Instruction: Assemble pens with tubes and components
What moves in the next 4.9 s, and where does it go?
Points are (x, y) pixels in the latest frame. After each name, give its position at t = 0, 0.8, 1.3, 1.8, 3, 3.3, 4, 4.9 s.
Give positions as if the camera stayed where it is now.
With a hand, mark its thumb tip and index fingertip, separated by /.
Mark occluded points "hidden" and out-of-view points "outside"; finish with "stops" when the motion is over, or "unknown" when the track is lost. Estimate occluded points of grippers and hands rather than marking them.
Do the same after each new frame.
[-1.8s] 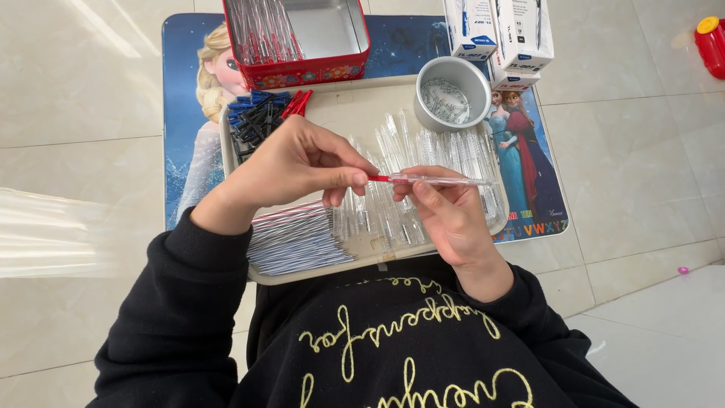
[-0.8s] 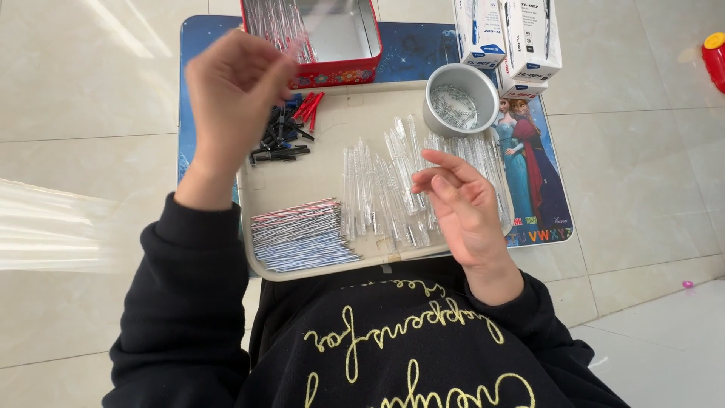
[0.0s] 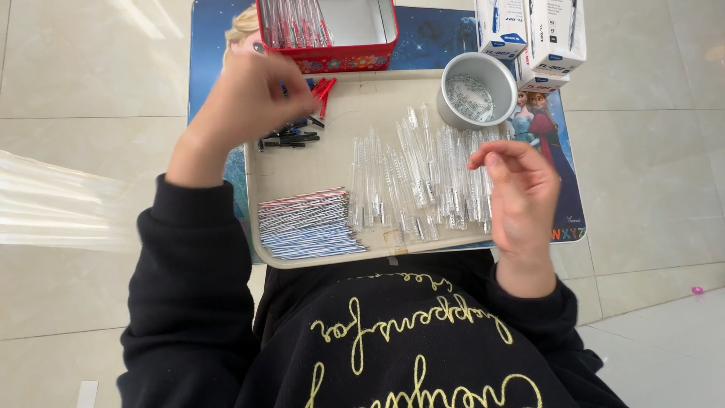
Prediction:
red ink refill: hidden hidden (325, 173) (328, 170) (376, 175) (377, 177) (365, 159) (367, 163)
small metal spring: hidden hidden hidden hidden (415, 176) (411, 180) (402, 139) (402, 156)
left hand: (315, 105)/(305, 111) (317, 200)/(311, 197) (327, 168)/(320, 172) (329, 163)/(323, 167) (376, 184)/(384, 184) (375, 184)/(385, 186) (377, 158)/(381, 164) (376, 168)/(382, 173)
right hand: (487, 157)/(486, 147) (474, 97)/(473, 88) (473, 102)/(470, 103) (471, 87)/(469, 75) (425, 180)/(427, 167) (417, 183)/(420, 173) (414, 182)/(426, 180) (462, 148)/(455, 141)

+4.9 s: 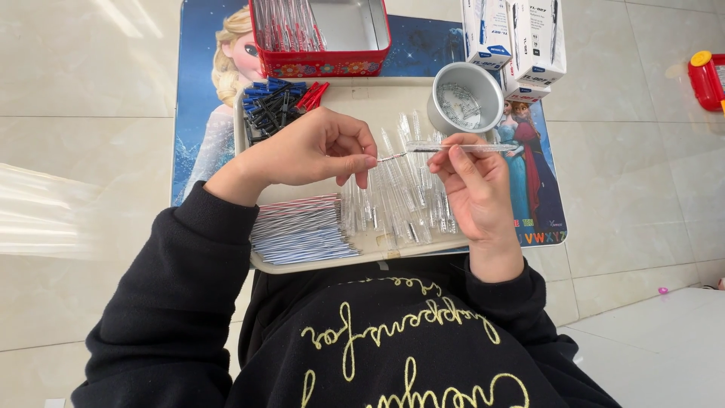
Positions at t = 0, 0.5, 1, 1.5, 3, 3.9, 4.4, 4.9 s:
clear pen barrel: (462, 147) (437, 159) (439, 141) (461, 152) (450, 152) (428, 167) (328, 40) hidden
red pen clicker: hidden hidden hidden hidden (389, 140) (394, 168) (318, 52) hidden
left hand: (371, 167)/(377, 172) (372, 169)/(376, 168) (306, 56)/(352, 65) (304, 105)/(301, 101) (368, 143)/(374, 129) (379, 186)/(382, 154) (322, 60)/(312, 68) (276, 40)/(268, 43)
right hand: (452, 150)/(445, 143) (428, 162)/(424, 154) (454, 151)/(446, 139) (460, 155)/(453, 145) (443, 156)/(436, 143) (414, 171)/(405, 160) (440, 157)/(431, 136) (447, 157)/(440, 140)

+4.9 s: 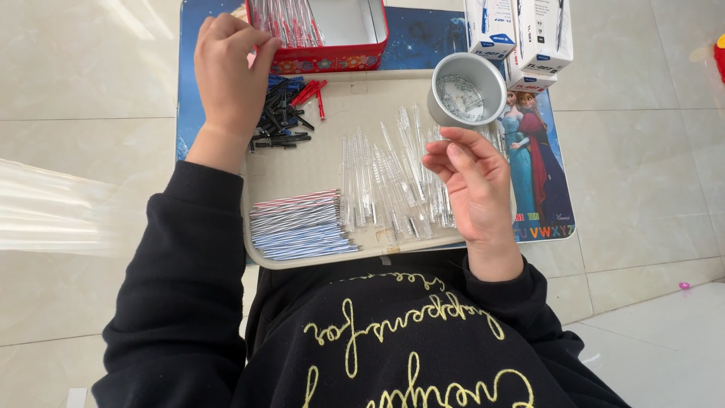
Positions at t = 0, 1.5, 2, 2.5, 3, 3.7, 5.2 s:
red ink refill: hidden (305, 172) (299, 172) (300, 171) (300, 172) (332, 159) (344, 162)
small metal spring: hidden hidden hidden hidden hidden (396, 119) (383, 154)
left hand: (275, 36)/(268, 39) (324, 163)/(318, 168) (319, 160)/(310, 166) (319, 160)/(313, 165) (319, 160)/(315, 165) (357, 155)/(355, 156) (353, 165)/(361, 164)
right hand: (450, 150)/(443, 132) (468, 99)/(462, 91) (456, 107)/(450, 103) (461, 111)/(460, 113) (473, 87)/(469, 88) (401, 130)/(410, 125) (392, 162)/(391, 153)

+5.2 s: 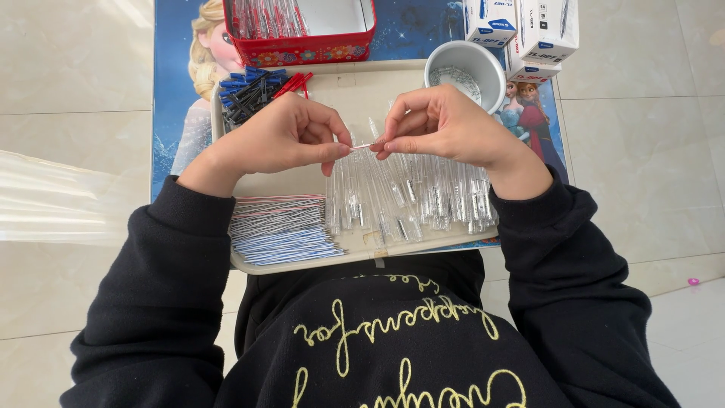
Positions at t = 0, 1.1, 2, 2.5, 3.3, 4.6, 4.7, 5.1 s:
red ink refill: (334, 153) (328, 135) (328, 136) (325, 125) (323, 126) (328, 103) (328, 102) (335, 72)
clear pen barrel: hidden hidden (450, 90) (371, 80) (419, 69) (417, 81) (415, 82) (430, 65)
small metal spring: (374, 145) (363, 114) (364, 116) (358, 100) (359, 105) hidden hidden hidden
left hand: (343, 156)/(352, 155) (343, 131)/(346, 141) (343, 130)/(344, 142) (340, 119)/(341, 129) (340, 120)/(346, 126) (321, 65)/(340, 94) (306, 54)/(346, 90) (254, 45)/(352, 43)
right hand: (384, 153)/(382, 143) (403, 128)/(408, 118) (435, 71)/(435, 71) (402, 103)/(391, 93) (413, 68)/(423, 61) (406, 90)/(397, 79) (407, 90)/(394, 80) (429, 68)/(414, 59)

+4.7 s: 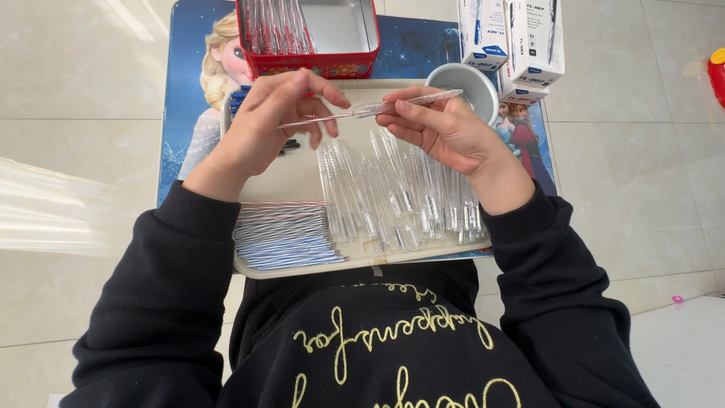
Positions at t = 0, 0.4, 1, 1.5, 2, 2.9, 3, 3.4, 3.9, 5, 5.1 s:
red ink refill: (325, 118) (333, 90) hidden hidden hidden hidden hidden hidden hidden hidden hidden
clear pen barrel: (408, 102) (422, 87) (466, 62) (446, 77) (467, 49) (419, 88) (418, 91) (412, 98) (409, 109) hidden hidden
red pen clicker: hidden hidden hidden hidden (328, 102) (350, 98) (351, 101) (358, 110) (363, 126) hidden hidden
left hand: (307, 73)/(343, 107) (261, 64)/(350, 64) (327, 131)/(321, 122) (302, 114)/(311, 120) (312, 99)/(322, 98) (336, 104)/(342, 94) (338, 108)/(345, 97) (347, 121)/(349, 108) (358, 147)/(361, 110) (246, 21)/(232, 36) (248, 20)/(229, 40)
right hand: (401, 109)/(388, 99) (422, 90)/(408, 81) (473, 68)/(465, 56) (445, 82)/(433, 67) (480, 56)/(466, 46) (409, 98)/(402, 84) (405, 102)/(399, 86) (398, 108)/(390, 97) (389, 123)/(383, 113) (483, 42)/(473, 35) (479, 43)/(472, 37)

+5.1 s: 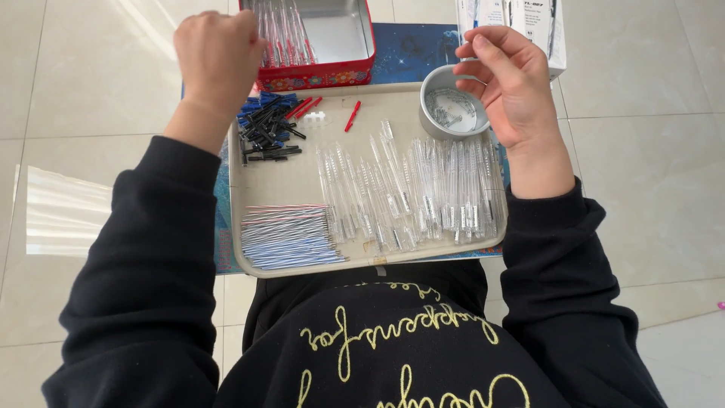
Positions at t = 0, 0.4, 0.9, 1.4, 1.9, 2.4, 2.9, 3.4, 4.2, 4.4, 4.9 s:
red ink refill: hidden hidden hidden (254, 197) (284, 205) (307, 196) (343, 182) (337, 170) (336, 181) (326, 170) (309, 167)
small metal spring: hidden hidden hidden hidden hidden hidden (430, 82) (385, 115) (357, 163) (357, 142) (335, 138)
left hand: (257, 36)/(240, 56) (218, 61)/(236, 73) (274, 208)/(271, 210) (249, 195)/(238, 207) (280, 205)/(267, 212) (304, 198)/(292, 201) (338, 191)/(343, 178) (333, 177)/(341, 169) (337, 180)/(341, 175) (320, 177)/(325, 172) (302, 180)/(306, 172)
right hand: (475, 43)/(467, 38) (461, 46)/(457, 44) (443, 52)/(438, 53) (444, 105)/(439, 103) (446, 108)/(441, 91) (451, 77)/(447, 72) (439, 71)/(433, 67) (391, 120)/(388, 108) (361, 172)/(353, 153) (364, 147)/(359, 123) (385, 140)/(400, 139)

